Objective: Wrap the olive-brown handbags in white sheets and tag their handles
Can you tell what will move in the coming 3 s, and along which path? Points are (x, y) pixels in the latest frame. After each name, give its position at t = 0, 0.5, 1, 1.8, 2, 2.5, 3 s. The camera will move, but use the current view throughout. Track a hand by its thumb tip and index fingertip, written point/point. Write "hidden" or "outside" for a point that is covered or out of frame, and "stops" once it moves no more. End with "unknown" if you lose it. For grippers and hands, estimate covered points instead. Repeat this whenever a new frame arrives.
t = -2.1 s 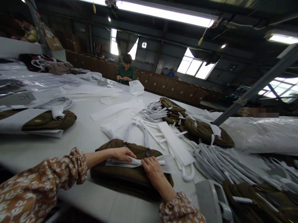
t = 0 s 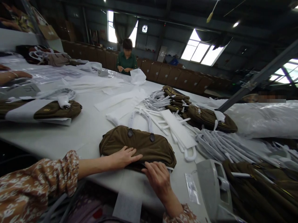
folded white padding sheet: (145, 166) (144, 165) (142, 165) (149, 170) (149, 173) hidden hidden
left hand: (129, 159)/(141, 155) (128, 171)/(141, 154) (133, 163)/(139, 156) (130, 172)/(141, 156) (129, 172)/(141, 159) (126, 172)/(139, 156) (135, 177)/(146, 167)
right hand: (144, 167)/(144, 160) (152, 169)/(151, 158) (147, 170)/(147, 162) (145, 171)/(141, 167) (145, 176)/(143, 170) (151, 173)/(150, 163) (154, 174)/(151, 165)

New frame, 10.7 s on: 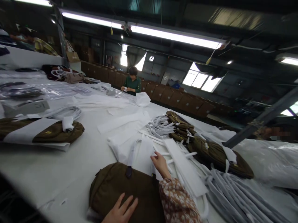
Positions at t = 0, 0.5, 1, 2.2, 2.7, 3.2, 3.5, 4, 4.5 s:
long white wrapping strip: (144, 155) (145, 153) (137, 203) (134, 202) (132, 219) (135, 208) (137, 201) (135, 202) (133, 207)
right hand: (152, 156)/(154, 152) (149, 138)/(150, 136) outside/(138, 215) outside outside outside outside/(141, 214) outside/(139, 220) (133, 192)/(134, 181)

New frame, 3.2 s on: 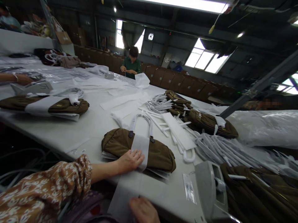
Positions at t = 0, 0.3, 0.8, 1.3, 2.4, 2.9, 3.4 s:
left hand: (138, 161)/(143, 156) (138, 163)/(143, 155) (137, 165)/(140, 160) (136, 164)/(140, 159) (131, 167)/(138, 161) (129, 173)/(138, 162) (132, 156)/(132, 143)
right hand: (137, 206)/(130, 196) (144, 162)/(144, 154) (141, 169)/(142, 157) (137, 143)/(137, 138) (139, 210)/(132, 193) (144, 164)/(141, 165) (144, 154)/(146, 153)

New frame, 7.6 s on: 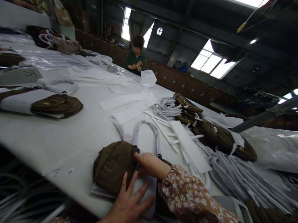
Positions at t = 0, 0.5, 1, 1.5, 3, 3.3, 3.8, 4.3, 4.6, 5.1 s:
olive-brown handbag: (134, 172) (134, 172) (134, 172) (134, 172) (134, 172) (134, 172) (134, 172) (144, 186) (143, 181) (150, 193)
folded white padding sheet: (103, 192) (103, 192) (103, 192) (103, 192) (103, 192) (103, 192) (103, 192) (103, 192) (103, 192) (111, 183)
piece of clear tape: (138, 166) (138, 177) (138, 177) (138, 177) (138, 177) hidden hidden hidden hidden hidden
piece of clear tape: hidden hidden hidden outside (158, 182) (150, 175) (151, 180) hidden hidden hidden
left hand: outside/(156, 195) outside/(155, 200) (136, 212)/(152, 205) (136, 214)/(151, 206) (137, 215)/(154, 200) (139, 213)/(154, 199) (138, 213)/(149, 206) (95, 201)/(99, 194) (106, 209)/(109, 205) (124, 195)/(120, 191)
right hand: (138, 168)/(137, 163) (205, 184)/(202, 183) outside outside (164, 185)/(161, 189) (154, 176)/(153, 177) (150, 179)/(148, 172) (186, 192)/(183, 177) (193, 203)/(191, 191) (186, 204)/(186, 191)

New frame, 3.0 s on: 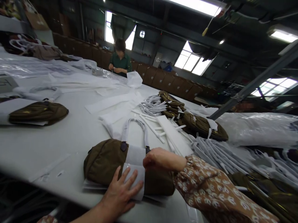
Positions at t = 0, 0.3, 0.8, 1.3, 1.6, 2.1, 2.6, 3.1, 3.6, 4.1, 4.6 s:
olive-brown handbag: (129, 167) (129, 167) (129, 167) (132, 172) (133, 170) (137, 177) (140, 167) (140, 164) (134, 191) (139, 199) (139, 199)
folded white padding sheet: (98, 186) (98, 186) (98, 186) (98, 186) (98, 186) (102, 180) (131, 179) (152, 162) (151, 211) (96, 213) (96, 213)
long white wrapping strip: (135, 170) (134, 171) (133, 170) (132, 172) (132, 172) (134, 173) (132, 158) (131, 144) (132, 180) (133, 183) (133, 183)
clear plastic tag with loop: (190, 203) (190, 203) (190, 203) (190, 203) (190, 203) (190, 203) (190, 203) (189, 198) (190, 198) (198, 220) outside
left hand: (129, 200)/(143, 182) (131, 197)/(142, 182) (129, 196)/(138, 188) (86, 190)/(90, 186) (99, 198)/(102, 196) (114, 182)/(111, 181) (125, 149)/(114, 145) (134, 159)/(147, 149) (132, 194)/(147, 190) (134, 202)/(147, 195) outside/(179, 197)
right hand: (147, 166)/(146, 170) (141, 163)/(141, 164) (137, 166)/(136, 160) (166, 169)/(165, 159) (174, 178)/(174, 171) (170, 181)/(171, 172) (162, 195)/(163, 182) (195, 190)/(192, 194) (193, 191)/(189, 191) (200, 197)/(194, 200) outside

